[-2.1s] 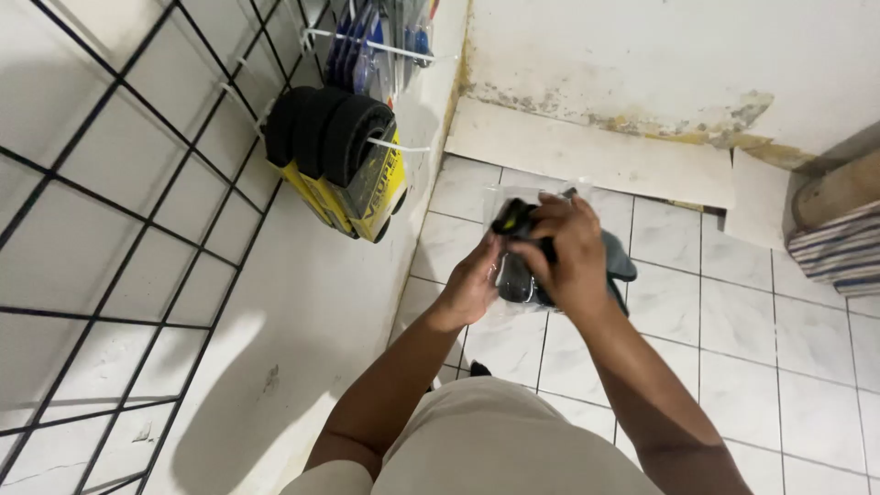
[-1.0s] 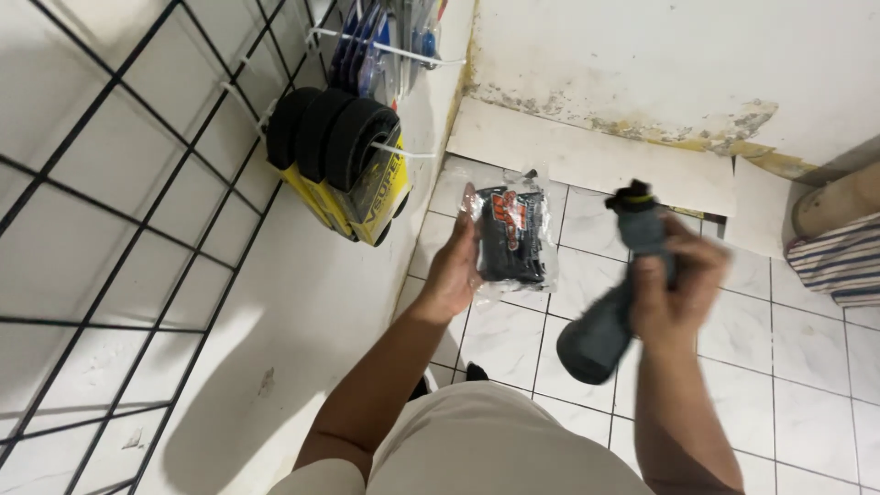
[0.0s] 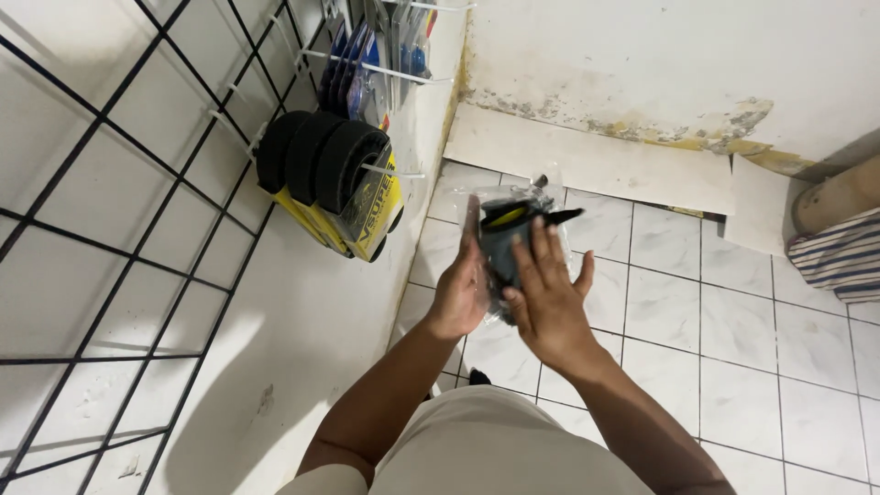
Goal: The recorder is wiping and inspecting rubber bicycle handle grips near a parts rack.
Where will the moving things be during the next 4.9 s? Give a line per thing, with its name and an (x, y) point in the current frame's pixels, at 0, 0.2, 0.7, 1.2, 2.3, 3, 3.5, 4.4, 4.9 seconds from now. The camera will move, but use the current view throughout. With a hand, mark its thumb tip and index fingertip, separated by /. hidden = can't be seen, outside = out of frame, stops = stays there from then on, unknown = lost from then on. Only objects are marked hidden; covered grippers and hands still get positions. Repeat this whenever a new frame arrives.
black handle grips in clear plastic bag: (509, 247) (533, 256) (516, 251) (502, 265) (500, 234) (503, 249) (523, 285) (520, 255) (533, 237)
dark gray and yellow cloth: (514, 247) (523, 256) (496, 249) (522, 249) (527, 295) (611, 270) (511, 255) (546, 327) (560, 311)
left hand: (468, 233)/(474, 197) (502, 258)/(506, 224) (469, 253)/(492, 228) (473, 256)/(477, 215) (450, 224)/(462, 199) (455, 217)/(466, 193) (478, 264)/(502, 257) (459, 241)/(489, 214) (511, 315)/(503, 255)
right hand: (506, 290)/(516, 238) (501, 264)/(506, 211) (493, 284)/(493, 234) (517, 264)/(530, 208) (529, 313)/(508, 299) (632, 259)/(627, 233) (518, 283)/(501, 242) (573, 259)/(557, 257) (592, 244)/(574, 240)

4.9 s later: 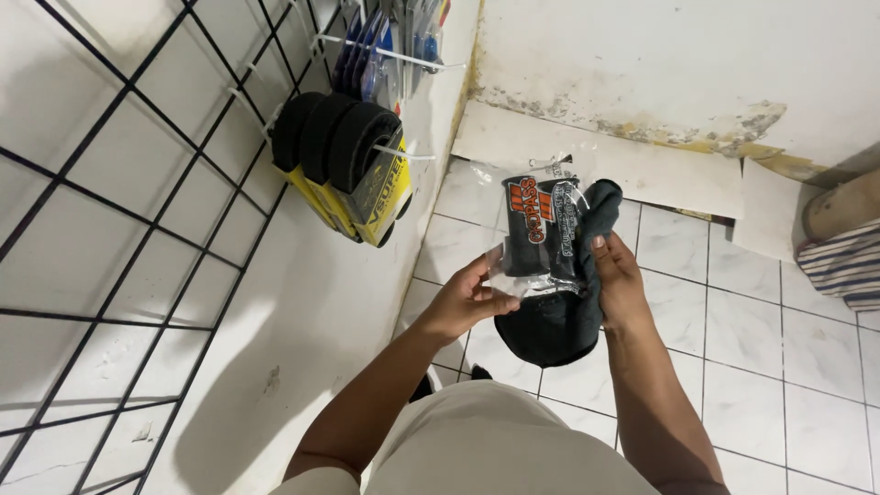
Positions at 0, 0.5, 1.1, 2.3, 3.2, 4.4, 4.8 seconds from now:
black handle grips in clear plastic bag: (539, 228) (520, 229) (500, 216) (490, 220) (501, 237) (511, 257) (507, 240)
dark gray and yellow cloth: (564, 302) (572, 293) (526, 311) (519, 313) (560, 300) (660, 260) (496, 277)
left hand: (515, 305)/(508, 245) (506, 305)/(488, 222) (524, 286)/(463, 224) (515, 294)/(455, 233) (512, 314)/(462, 242) (499, 292)/(491, 229) (473, 276)/(478, 247)
right hand: (597, 236)/(580, 232) (595, 235)/(582, 227) (521, 283)/(526, 261) (516, 285)/(533, 258) (580, 257)/(577, 252) (666, 263)/(726, 232) (501, 321)/(480, 286)

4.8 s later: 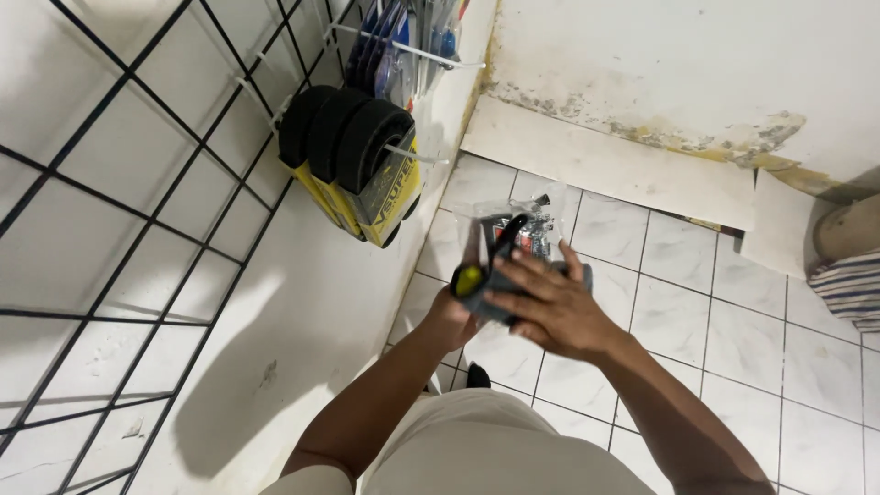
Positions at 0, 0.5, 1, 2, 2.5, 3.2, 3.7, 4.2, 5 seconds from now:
black handle grips in clear plastic bag: (517, 247) (517, 246) (503, 244) (535, 297) (521, 278) (501, 297) (506, 288) (488, 308) (490, 280)
dark gray and yellow cloth: (506, 286) (513, 256) (546, 265) (569, 328) (618, 285) (554, 284) (552, 274) (535, 311) (529, 322)
left hand: (481, 282)/(488, 252) (490, 296)/(497, 279) (487, 287)/(474, 268) (501, 260)/(508, 245) (501, 255)/(507, 248) (483, 274)/(494, 274) (492, 269)/(499, 267) (470, 287)/(483, 287) (427, 237)/(439, 231)
right hand: (509, 331)/(489, 295) (512, 308)/(503, 257) (554, 270)/(549, 233) (599, 261)/(580, 257) (653, 257)/(629, 259) (560, 281)/(556, 259) (560, 297)/(547, 267) (537, 298)/(540, 279) (564, 311)/(538, 289)

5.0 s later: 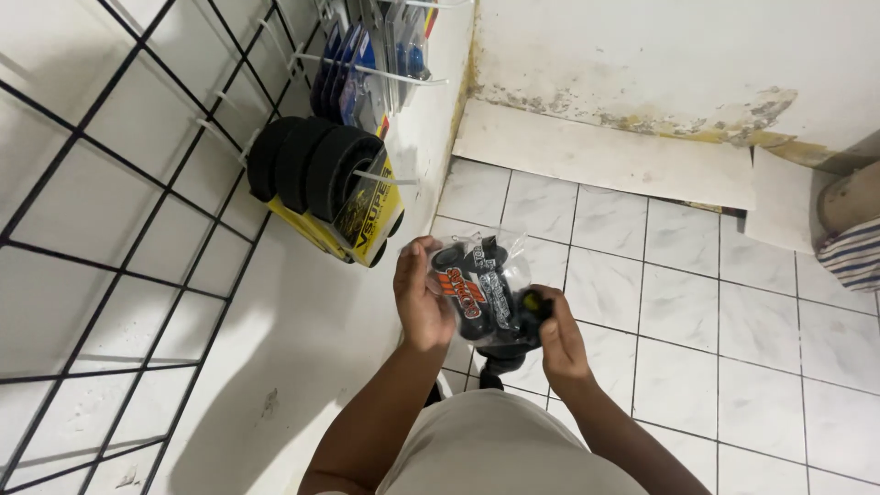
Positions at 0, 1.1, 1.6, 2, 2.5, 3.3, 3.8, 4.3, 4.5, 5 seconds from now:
black handle grips in clear plastic bag: (477, 290) (514, 314) (519, 321) (507, 301) (495, 280) (474, 290) (497, 296) (483, 288) (495, 293) (505, 306)
dark gray and yellow cloth: (520, 330) (583, 316) (592, 320) (603, 306) (630, 344) (498, 313) (546, 308) (516, 320) (540, 324) (591, 310)
left hand: (411, 251)/(423, 244) (453, 290)/(467, 243) (462, 280)/(464, 284) (449, 275)/(449, 277) (445, 269)/(445, 271) (462, 276)/(464, 282) (450, 272)/(454, 279) (461, 275)/(463, 280) (454, 275)/(457, 284) (453, 272)/(455, 278)
right hand: (554, 316)/(527, 295) (570, 310)/(572, 307) (581, 315)/(580, 311) (617, 270)/(614, 253) (696, 319)/(659, 293) (474, 274)/(488, 245) (557, 250)/(556, 237) (495, 270)/(509, 255) (515, 282)/(531, 267) (608, 275)/(606, 266)

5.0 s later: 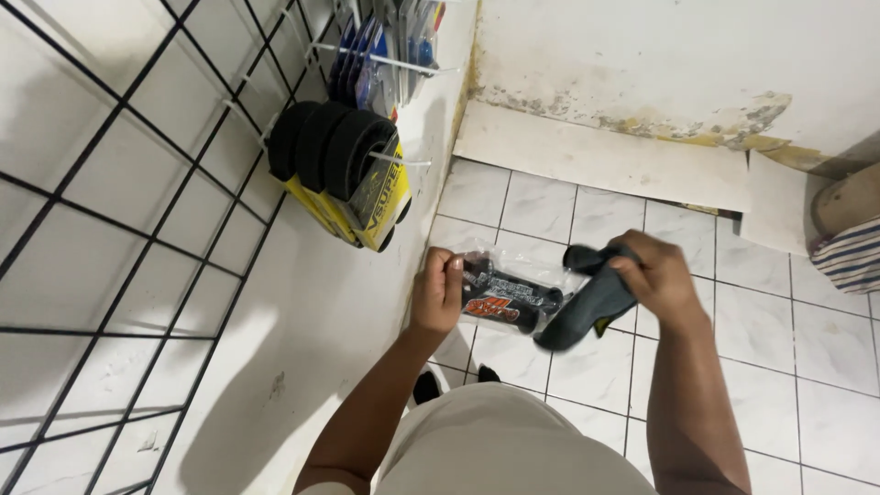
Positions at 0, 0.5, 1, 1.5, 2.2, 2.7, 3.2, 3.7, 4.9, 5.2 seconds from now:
black handle grips in clear plastic bag: (506, 294) (507, 289) (501, 285) (496, 266) (492, 265) (518, 296) (528, 299) (537, 294) (490, 270) (479, 247)
dark gray and yellow cloth: (591, 298) (527, 264) (575, 278) (601, 275) (600, 331) (543, 308) (570, 335) (577, 332) (527, 247) (523, 277)
left hand: (455, 261)/(457, 268) (480, 263)/(478, 270) (448, 253)/(453, 259) (431, 227)/(444, 240) (446, 234)/(449, 242) (518, 281)/(510, 278) (494, 282)/(497, 277) (496, 265)/(495, 257) (469, 245)/(466, 245) (446, 233)/(441, 234)
right hand: (608, 263)/(606, 255) (489, 262)/(505, 223) (563, 268)/(575, 251) (612, 256)/(628, 229) (614, 292)/(615, 278) (529, 305)/(544, 253) (576, 292)/(577, 284) (593, 278)/(590, 273) (505, 278)/(495, 271) (527, 288)/(510, 275)

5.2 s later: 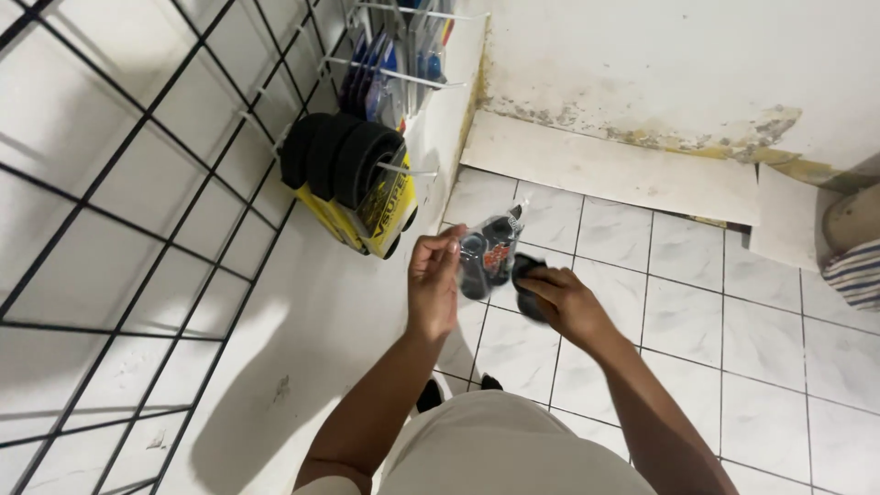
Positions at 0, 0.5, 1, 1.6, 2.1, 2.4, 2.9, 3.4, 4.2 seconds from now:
black handle grips in clear plastic bag: (488, 256) (487, 261) (483, 260) (479, 263) (483, 258) (501, 268) (507, 271) (496, 272) (530, 247)
dark gray and yellow cloth: (532, 286) (490, 286) (547, 322) (550, 336) (556, 331) (533, 306) (547, 286) (557, 280) (529, 264)
left hand: (456, 241)/(451, 242) (454, 239)/(451, 247) (429, 235)/(431, 244) (423, 238)/(425, 248) (418, 232)/(423, 244) (450, 241)/(452, 250) (446, 243)/(451, 248) (437, 245)/(440, 251) (461, 239)/(472, 245)
right hand: (536, 297)/(519, 284) (487, 295)/(495, 253) (562, 303)/(527, 291) (570, 313)/(532, 304) (571, 302)/(532, 287) (550, 278)/(519, 252) (570, 267)/(545, 242) (589, 276)/(566, 250) (508, 305)/(506, 274)

